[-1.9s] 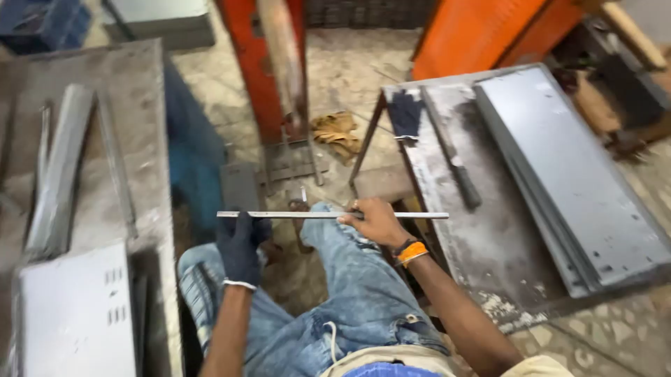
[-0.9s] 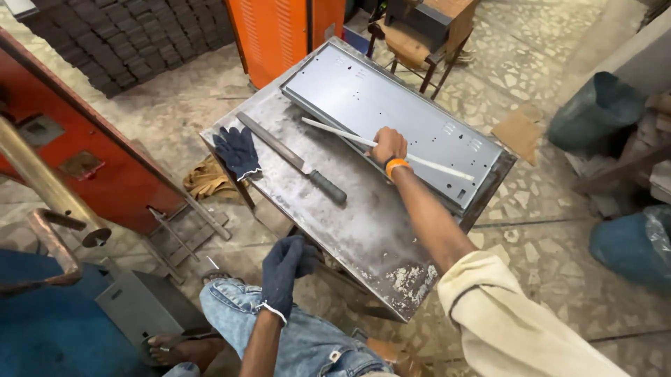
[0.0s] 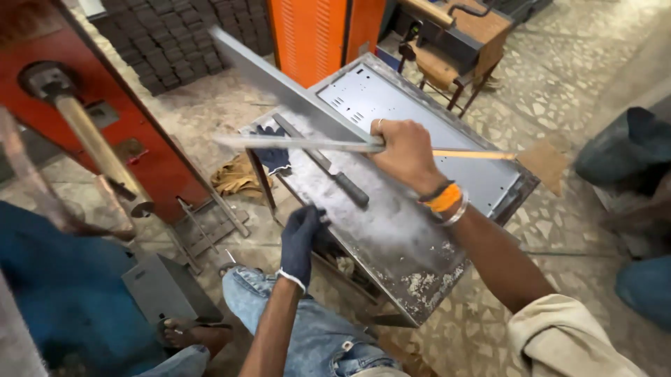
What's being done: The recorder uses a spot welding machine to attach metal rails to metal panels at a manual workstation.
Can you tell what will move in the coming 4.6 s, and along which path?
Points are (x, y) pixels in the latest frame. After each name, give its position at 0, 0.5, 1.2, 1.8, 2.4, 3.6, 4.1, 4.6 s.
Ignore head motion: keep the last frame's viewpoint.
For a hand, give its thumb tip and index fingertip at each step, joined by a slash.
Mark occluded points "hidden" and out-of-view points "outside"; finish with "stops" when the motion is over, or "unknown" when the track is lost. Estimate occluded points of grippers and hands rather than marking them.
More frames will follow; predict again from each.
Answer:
long metal spacer bar: (372, 148) (395, 132) (304, 128) (69, 191) (79, 154) (77, 154) (63, 163) (78, 162)
grey perforated metal panel: (351, 168) (164, 225) outside outside (51, 247) (41, 246) (39, 266) (73, 262)
left hand: (314, 212)/(320, 211) (181, 258)/(168, 242) (106, 304)/(104, 274) (118, 290)/(105, 261) (2, 367)/outside outside outside outside
right hand: (375, 145)/(375, 137) (373, 96)/(372, 116) (281, 136)/(273, 126) (80, 183)/(72, 163) (91, 154)/(135, 150) (87, 149)/(106, 144) (79, 151)/(82, 140) (80, 151)/(88, 145)

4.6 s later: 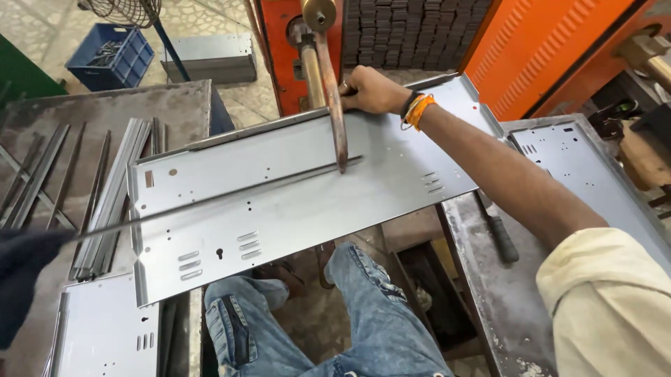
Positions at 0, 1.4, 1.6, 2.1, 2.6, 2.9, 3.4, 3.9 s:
long metal spacer bar: (330, 109) (311, 108) (313, 109) (320, 108) (320, 112) (347, 151) (357, 164) (397, 161)
grey perforated metal panel: (315, 186) (317, 175) (318, 176) (315, 177) (314, 183) (343, 230) (347, 246) (386, 240)
thin metal rail: (215, 197) (306, 114) (308, 115) (317, 113) (320, 116) (349, 158) (359, 170) (397, 168)
left hand: (86, 220)/(83, 208) (161, 141)/(171, 131) (161, 132)/(169, 119) (191, 134)/(188, 129) (191, 143)/(189, 137) (202, 186)/(203, 177) (207, 201)/(208, 186) (259, 182)/(260, 169)
right hand: (338, 102)/(343, 99) (327, 113)/(336, 107) (328, 114)/(339, 110) (328, 113)/(349, 109) (359, 109)/(377, 110) (386, 146)/(401, 145) (394, 166)/(410, 165) (406, 164)/(417, 160)

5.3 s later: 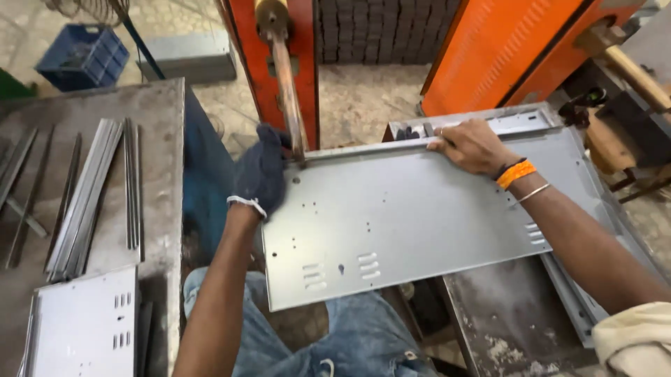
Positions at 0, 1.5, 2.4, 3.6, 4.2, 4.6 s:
long metal spacer bar: (425, 141) (253, 179) (154, 188) (251, 255) (418, 219) (349, 248)
grey perforated metal panel: (425, 215) (228, 295) (136, 289) (221, 376) (167, 370) outside
thin metal rail: (423, 147) (252, 184) (154, 193) (218, 273) (154, 300) outside
left hand: (267, 130)/(287, 146) (279, 178)/(269, 175) (220, 184)/(191, 196) (284, 256)/(264, 249) (207, 262)/(195, 269) (11, 362)/(13, 368)
right hand: (432, 149)/(444, 146) (333, 164)/(343, 164) (342, 156)/(324, 154) (312, 244)/(307, 220) (447, 232)/(455, 236) (390, 257)/(393, 257)

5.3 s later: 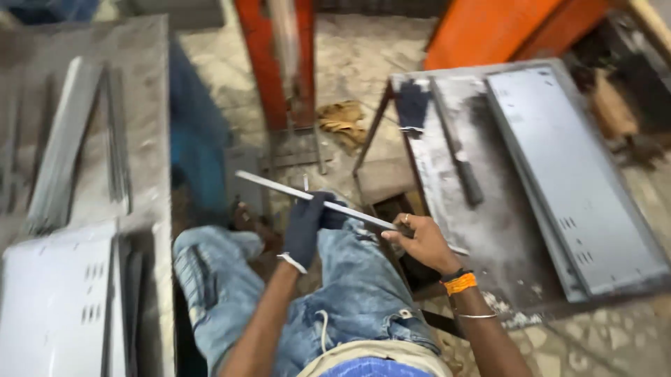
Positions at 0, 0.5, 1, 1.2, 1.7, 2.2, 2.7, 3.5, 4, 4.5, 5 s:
long metal spacer bar: (351, 213) (546, 190) (565, 185) (585, 182) (669, 144) outside (607, 74) (523, 129) (387, 262) (369, 235) (347, 189)
grey perforated metal panel: (571, 176) (571, 176) (582, 171) (589, 172) (587, 134) (531, 56) (406, 159) (289, 26) (320, 205) (302, 172) (285, 126)
left hand: (323, 197)/(335, 200) (479, 200)/(482, 197) (452, 200)/(455, 207) (448, 195)/(453, 201) (466, 175)/(468, 173) (391, 161)/(378, 150) (322, 213)/(341, 191) (276, 167)/(287, 142) (298, 185)/(315, 172) (284, 187)/(298, 177) (307, 188)/(316, 176)
right hand: (387, 233)/(395, 232) (541, 191)/(543, 188) (538, 175)/(547, 173) (550, 174)/(564, 171) (612, 141)/(635, 156) outside/(639, 109) (616, 116)/(601, 126) (478, 135)/(484, 138) (358, 266)/(356, 259) (331, 246)/(331, 238) (338, 192)/(337, 185)

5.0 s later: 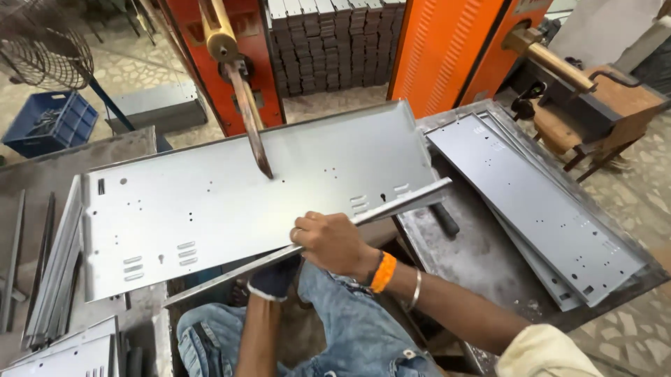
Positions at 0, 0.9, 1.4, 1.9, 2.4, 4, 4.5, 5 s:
long metal spacer bar: (312, 243) (274, 151) (267, 129) (265, 122) (257, 125) (244, 136) (240, 140) (252, 132)
grey perforated metal panel: (257, 199) (255, 204) (256, 189) (263, 187) (259, 184) (265, 198) (264, 198) (264, 190)
thin metal rail: hidden hidden hidden (91, 226) (92, 229) hidden (157, 225) (254, 139)
left hand: (287, 250)/(293, 238) (274, 236)/(282, 226) (259, 245)/(260, 227) (122, 291)/(113, 296) (138, 293)/(125, 299) unknown
right hand: (305, 247)/(302, 241) (278, 156)/(274, 144) (273, 126)/(277, 126) (277, 123)/(273, 121) (272, 127)/(264, 125) (247, 137)/(255, 129) (252, 138)/(267, 130) (263, 130)/(263, 124)

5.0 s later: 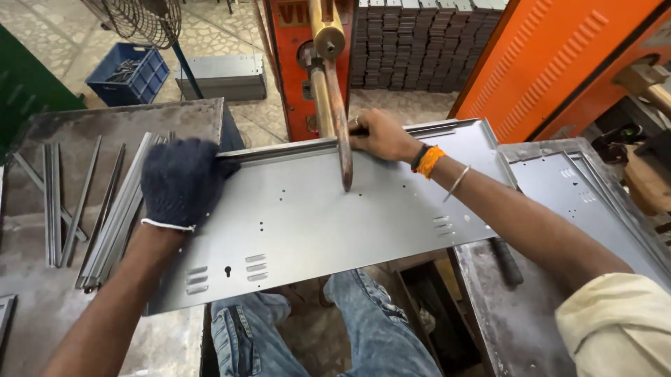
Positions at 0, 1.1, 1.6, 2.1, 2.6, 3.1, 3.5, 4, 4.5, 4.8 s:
long metal spacer bar: (335, 140) (330, 140) (330, 140) (349, 166) (363, 181) (379, 177) (410, 178) (439, 178) (463, 176) (429, 174)
grey perforated metal panel: (335, 209) (332, 210) (326, 211) (339, 241) (357, 259) (372, 254) (410, 257) (439, 253) (469, 252) (427, 253)
thin metal rail: (333, 147) (331, 146) (329, 146) (348, 169) (361, 183) (377, 180) (408, 181) (436, 181) (458, 179) (424, 177)
left hand: (231, 167)/(215, 161) (188, 170)/(185, 164) (197, 168)/(198, 158) (201, 201)/(208, 185) (220, 216)/(225, 202) (247, 201)/(246, 191) (282, 203)/(278, 199) (307, 181)/(304, 164) (300, 166)/(314, 154) (301, 190)/(297, 186)
right hand: (348, 142)/(348, 134) (352, 140)/(350, 143) (351, 142)/(363, 140) (384, 162)/(394, 161) (405, 179)/(414, 176) (397, 181)/(410, 178) (423, 183)/(435, 180) (447, 181)/(466, 181) (462, 181)/(489, 183) (428, 180)/(451, 176)

